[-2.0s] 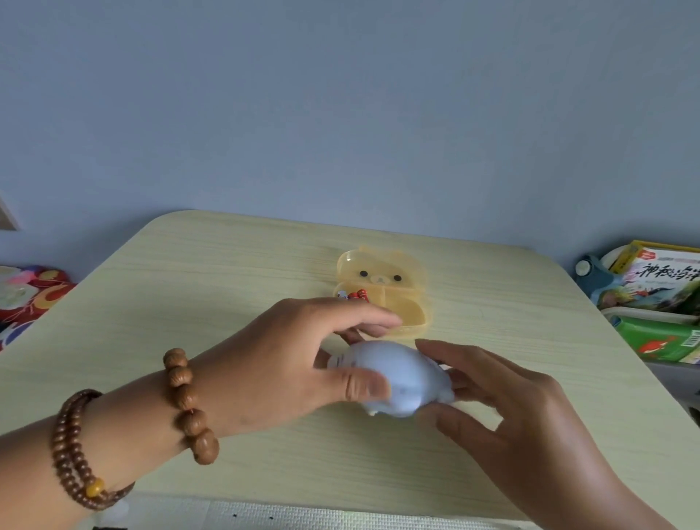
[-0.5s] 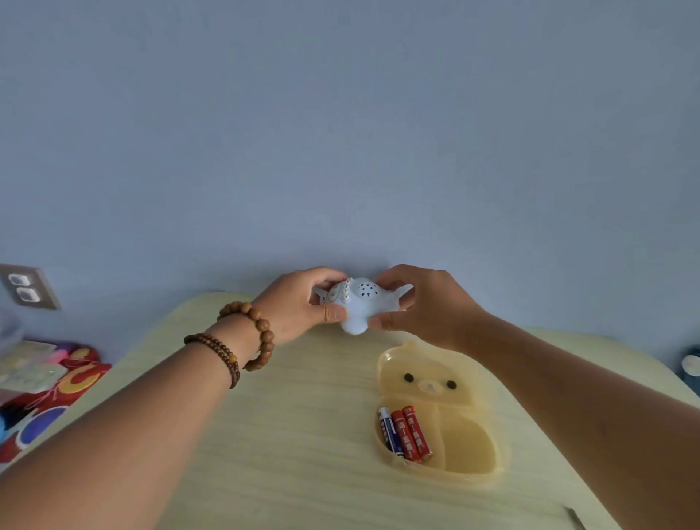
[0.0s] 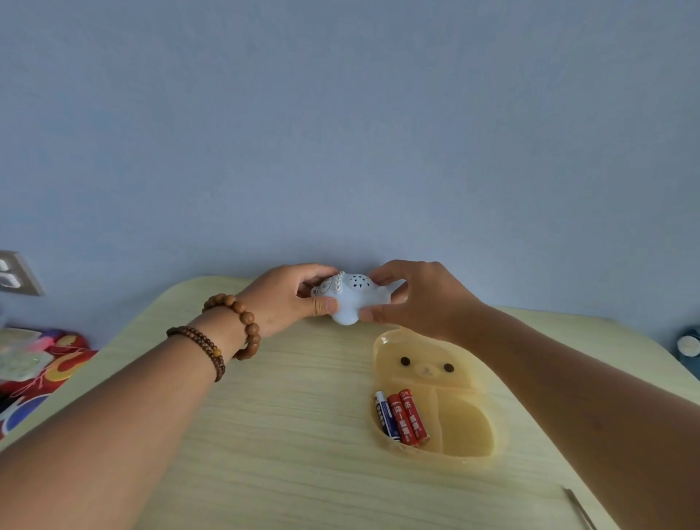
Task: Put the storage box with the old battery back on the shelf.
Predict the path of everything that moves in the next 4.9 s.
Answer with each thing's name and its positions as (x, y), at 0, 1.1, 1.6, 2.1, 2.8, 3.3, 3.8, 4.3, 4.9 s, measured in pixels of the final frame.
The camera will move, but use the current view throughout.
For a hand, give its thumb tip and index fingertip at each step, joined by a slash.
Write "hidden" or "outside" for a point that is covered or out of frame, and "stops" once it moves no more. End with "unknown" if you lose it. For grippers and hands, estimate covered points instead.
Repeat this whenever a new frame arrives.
yellow bear-face storage box with batteries: (432, 399) outside outside outside outside hidden hidden hidden hidden
left hand: (339, 308)/(342, 271) outside outside outside outside unknown
right hand: (362, 313)/(370, 282) (481, 463)/(456, 441) outside outside outside unknown

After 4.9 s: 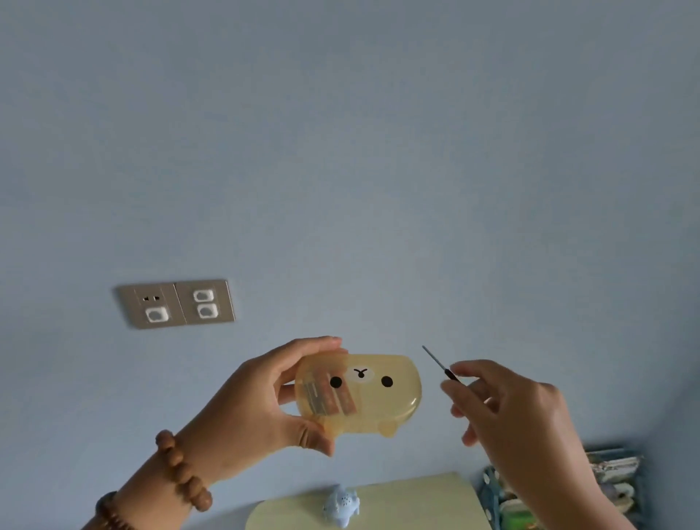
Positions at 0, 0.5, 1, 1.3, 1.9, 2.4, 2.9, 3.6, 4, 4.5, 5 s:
yellow bear-face storage box with batteries: (358, 393) (496, 298) outside hidden hidden hidden hidden hidden hidden outside outside
small screwdriver: (447, 372) (605, 285) hidden hidden hidden hidden hidden hidden hidden hidden outside
left hand: (336, 458)/(340, 352) (474, 375)/(463, 257) outside unknown
right hand: (444, 387)/(445, 385) (598, 292)/(603, 306) unknown

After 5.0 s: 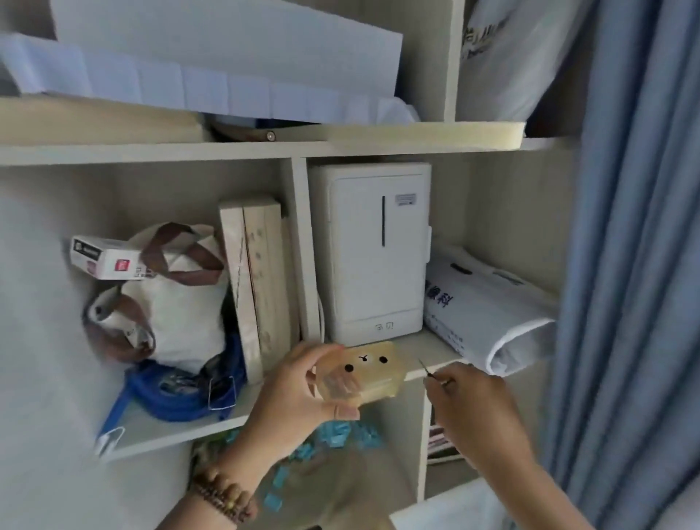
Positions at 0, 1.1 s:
yellow bear-face storage box with batteries: (359, 373) (388, 354)
small screwdriver: (430, 374) (418, 349)
left hand: (362, 423)/(349, 349) (380, 376)/(382, 335)
right hand: (430, 379)/(431, 399) (421, 352)/(423, 363)

